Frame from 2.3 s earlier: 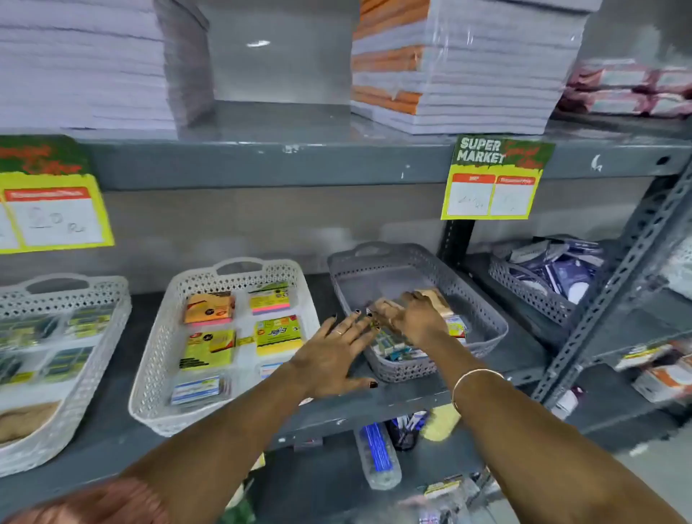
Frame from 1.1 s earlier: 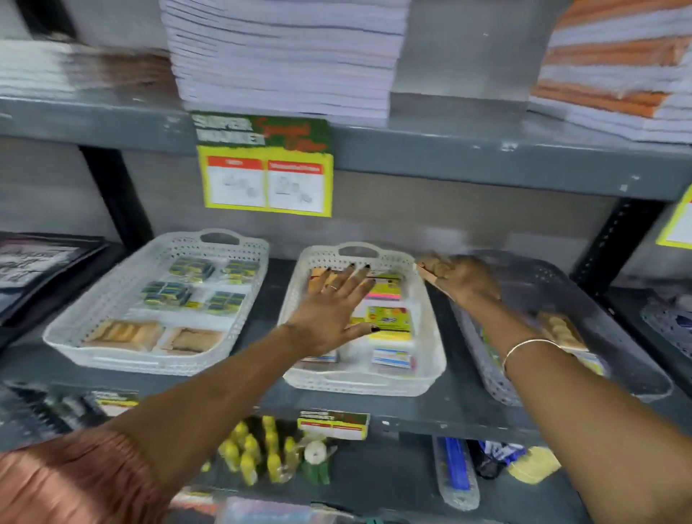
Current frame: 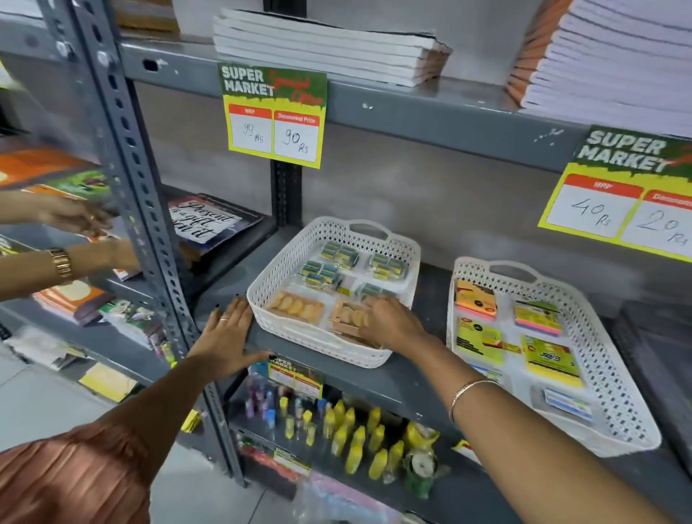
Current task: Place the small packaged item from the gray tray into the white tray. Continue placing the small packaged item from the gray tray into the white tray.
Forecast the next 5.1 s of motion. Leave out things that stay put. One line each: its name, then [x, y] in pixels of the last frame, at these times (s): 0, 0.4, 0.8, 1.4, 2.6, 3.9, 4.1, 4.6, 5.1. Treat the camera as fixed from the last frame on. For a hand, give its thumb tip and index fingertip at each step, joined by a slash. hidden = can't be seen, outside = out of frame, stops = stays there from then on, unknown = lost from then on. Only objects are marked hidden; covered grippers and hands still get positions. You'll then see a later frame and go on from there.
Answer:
clear pack of small green-blue boxes: hidden hidden hidden hidden outside [368, 281] [371, 286] [368, 290] [373, 293]
left hand: [277, 354]/[252, 299] [274, 354]/[260, 303] [267, 344]/[238, 287] [595, 398]/[575, 319] [681, 496]/[686, 429] [255, 308]/[247, 271] [252, 338]/[259, 287] [254, 343]/[258, 292] [252, 320]/[244, 274]
right hand: [358, 330]/[367, 313] [347, 333]/[350, 302] [358, 305]/[374, 267] [615, 338]/[627, 319] outside [370, 292]/[376, 258] [377, 298]/[380, 274] [373, 305]/[371, 273] [377, 300]/[386, 252]

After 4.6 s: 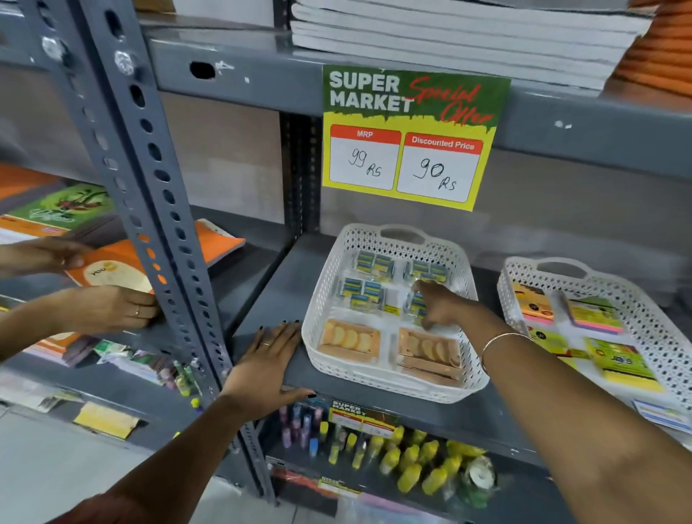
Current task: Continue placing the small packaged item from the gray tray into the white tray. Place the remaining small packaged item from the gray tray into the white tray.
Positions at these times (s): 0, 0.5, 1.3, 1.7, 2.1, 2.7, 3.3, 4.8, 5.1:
green sticky note pack: outside outside outside outside outside [689, 320] [626, 364] [651, 367] [651, 367]
left hand: [316, 391]/[301, 324] [313, 366]/[286, 307] outside outside outside outside/[691, 393] [571, 469]/[500, 396] outside outside
right hand: [426, 321]/[415, 284] [436, 319]/[436, 262] outside outside outside [679, 347]/[671, 310] [625, 384]/[611, 342] outside outside

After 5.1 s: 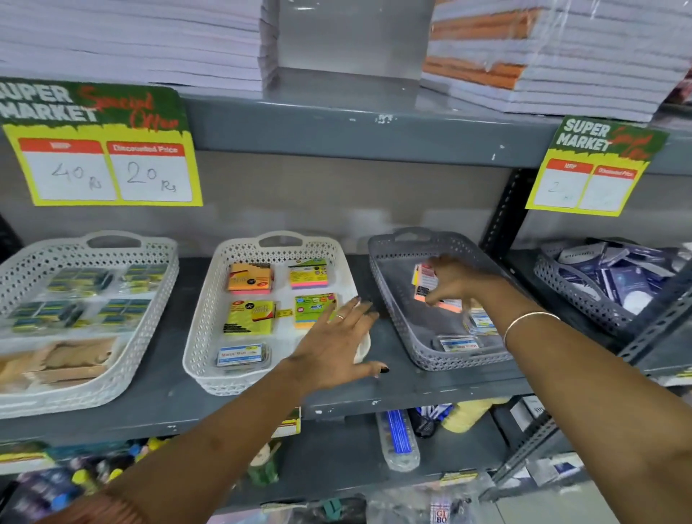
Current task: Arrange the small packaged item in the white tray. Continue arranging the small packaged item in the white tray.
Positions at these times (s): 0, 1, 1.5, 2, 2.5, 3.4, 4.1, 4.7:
pink and white sticky note pack: [435, 287] [240, 313] [238, 316] [245, 314] stops
clear pin box with blue label: [457, 344] [457, 344] [457, 344] [452, 343] [448, 342] [392, 282] [232, 342] [228, 347]
left hand: [387, 361]/[376, 304] [199, 418]/[179, 366] [199, 420]/[180, 368] [227, 315]/[203, 279] [399, 380]/[396, 317] [354, 359]/[345, 297] [204, 402]/[178, 357] [200, 411]/[182, 354]
right hand: [426, 302]/[428, 268] [236, 330]/[234, 290] [229, 338]/[228, 292] [318, 262]/[326, 241] [452, 346]/[442, 322] [394, 295]/[391, 270] [240, 352]/[238, 333] [236, 368]/[216, 322]

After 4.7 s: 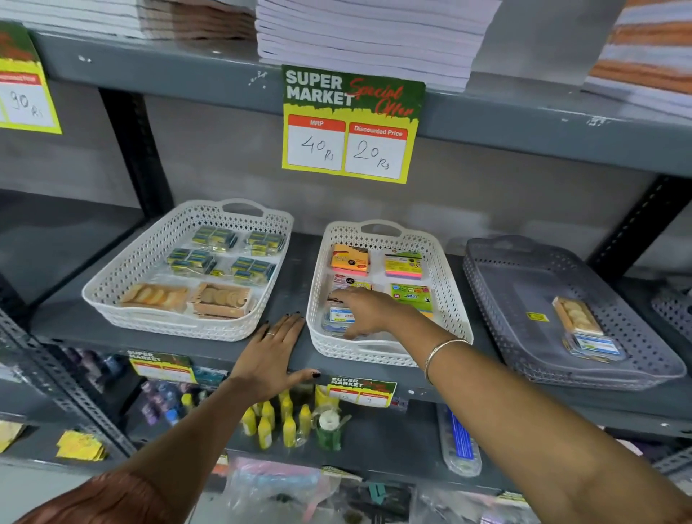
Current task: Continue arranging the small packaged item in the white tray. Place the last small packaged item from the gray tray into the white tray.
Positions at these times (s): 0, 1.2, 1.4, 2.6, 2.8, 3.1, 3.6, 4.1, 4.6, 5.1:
clear pin box with blue label: [595, 346] [579, 343] [578, 344] [412, 323] [416, 323] stops
tan wooden pack with oval pieces: [576, 316] [576, 316] [576, 316] [576, 316] [576, 316] [576, 316] [569, 315] [534, 269] [397, 226] [183, 257]
left hand: [319, 364]/[299, 314] [519, 407]/[495, 350] [517, 403]/[494, 349] [490, 421]/[487, 362] [491, 420]/[489, 360] [493, 422]/[487, 360] [498, 430]/[477, 371] [498, 425]/[491, 361] [351, 416]/[344, 363] [113, 362]/[94, 344]
right hand: [345, 336]/[329, 292] [610, 356]/[600, 321] [603, 359]/[592, 324] [423, 338]/[417, 312] [419, 332]/[411, 295] [488, 275]/[491, 260] [564, 309]/[593, 296] [529, 261]/[559, 250] [388, 238]/[409, 217] [196, 268]/[203, 237]

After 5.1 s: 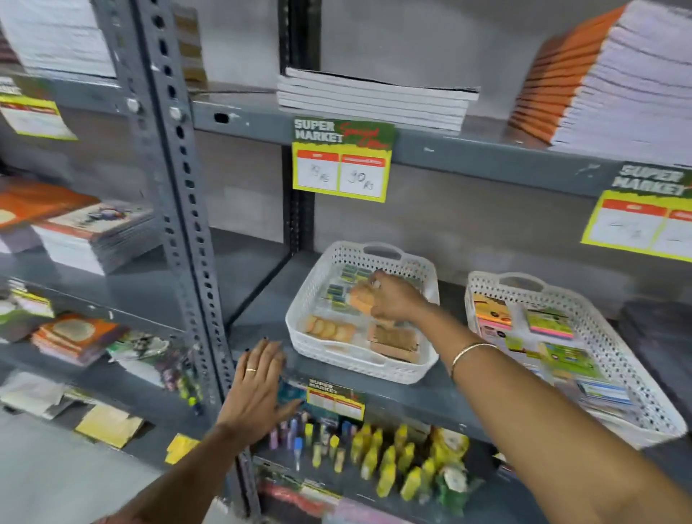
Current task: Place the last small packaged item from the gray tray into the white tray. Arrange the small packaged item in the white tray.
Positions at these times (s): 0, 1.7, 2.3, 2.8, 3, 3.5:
brown wooden pack with oval pieces: [394, 339] [380, 336] [393, 355] stops
tan wooden pack with oval pieces: [364, 298] [335, 323] [326, 316] stops
left hand: [307, 390]/[277, 369] [338, 313]/[344, 303] [338, 310]/[346, 277] [332, 311]/[344, 293] [341, 314]/[352, 286] [505, 343]/[495, 322]
right hand: [374, 309]/[375, 280] [386, 354]/[380, 329] [396, 330]/[399, 297] [398, 331]/[394, 303] [399, 315]/[401, 279] [556, 347]/[554, 344]

